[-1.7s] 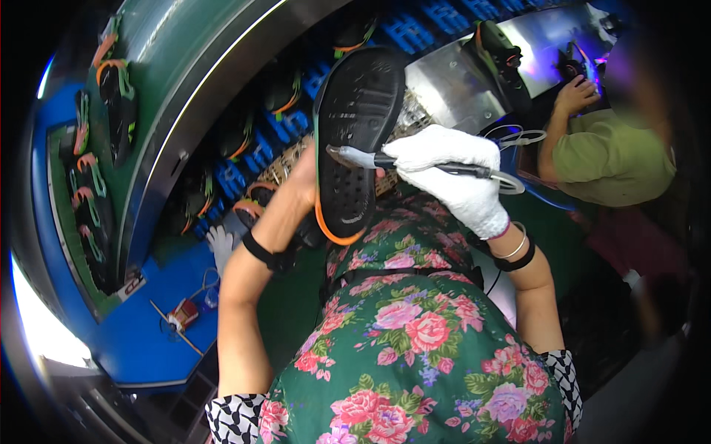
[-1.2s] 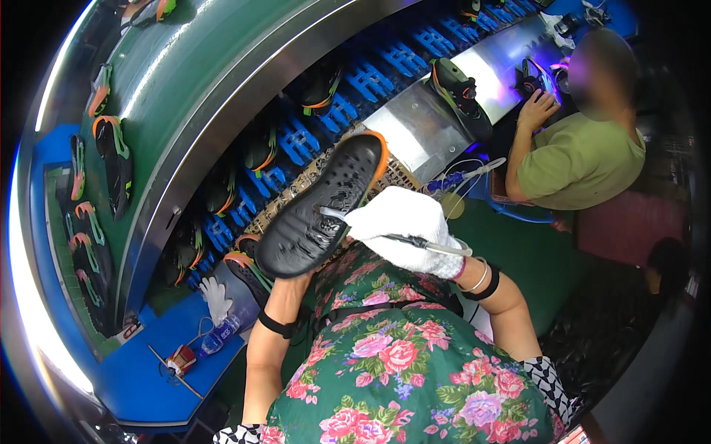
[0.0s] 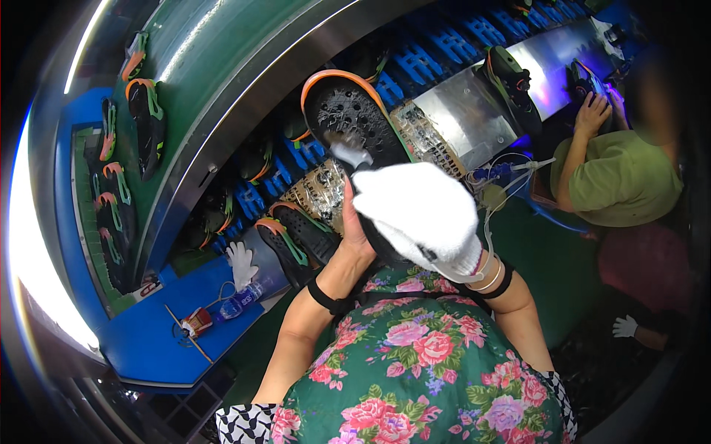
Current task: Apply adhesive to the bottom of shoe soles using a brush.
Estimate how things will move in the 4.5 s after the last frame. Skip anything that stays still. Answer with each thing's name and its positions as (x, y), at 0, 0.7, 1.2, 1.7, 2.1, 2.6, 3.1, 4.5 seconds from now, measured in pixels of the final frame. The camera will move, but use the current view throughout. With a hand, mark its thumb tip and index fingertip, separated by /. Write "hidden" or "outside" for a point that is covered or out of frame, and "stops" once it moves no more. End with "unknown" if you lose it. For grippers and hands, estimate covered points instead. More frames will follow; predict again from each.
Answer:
black shoe sole with orange and green trim: (364, 150) (339, 143) (324, 148) (328, 147) (343, 144) (401, 149) (404, 149) (369, 149)
glue brush with black handle: (389, 205) (391, 228) (400, 222) (398, 254) (400, 263) (402, 264) (404, 233) (424, 223)
left hand: (338, 178)/(392, 168) (310, 161)/(381, 131) (290, 155)/(360, 116) (279, 156)/(365, 118) (289, 152)/(381, 129) (323, 138)/(379, 137) (344, 142)/(380, 142) (333, 146)/(380, 143)
right hand: (389, 216)/(374, 192) (390, 231)/(376, 218) (390, 239)/(379, 232) (393, 264)/(376, 257) (396, 278)/(384, 269) (403, 277)/(386, 269) (399, 258)/(383, 254) (430, 240)/(424, 235)

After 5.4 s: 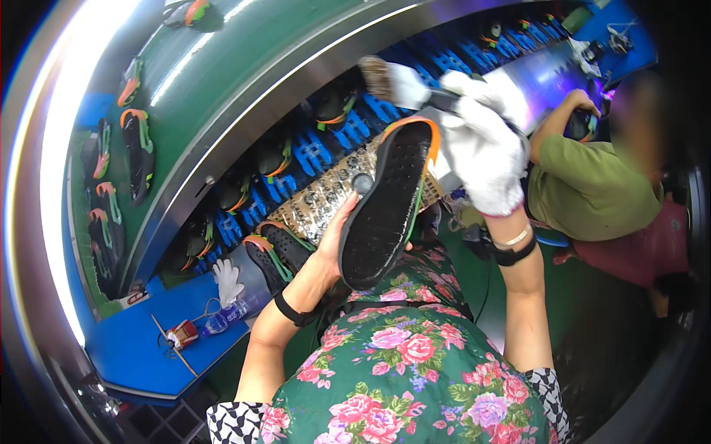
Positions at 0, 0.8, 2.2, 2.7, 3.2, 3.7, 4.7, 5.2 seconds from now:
black shoe sole with orange and green trim: (389, 205) hidden hidden hidden (161, 106) stops
glue brush with black handle: (444, 102) (405, 198) (457, 160) (451, 174) (403, 190) (366, 190) (365, 183) (350, 212)
black shoe sole with orange and green trim: hidden hidden outside (234, 48) (350, 229) (341, 212) (350, 201) hidden
left hand: (350, 192)/(399, 199) (147, 147)/(174, 110) outside (187, 34)/(178, 9) (305, 181)/(331, 177) (285, 202)/(360, 191) (296, 209)/(346, 175) unknown
right hand: (467, 115)/(463, 87) (413, 200)/(406, 188) (453, 160)/(448, 151) (445, 176)/(442, 166) (411, 200)/(398, 187) (373, 199)/(362, 172) (371, 214)/(351, 190) (349, 244)/(332, 222)

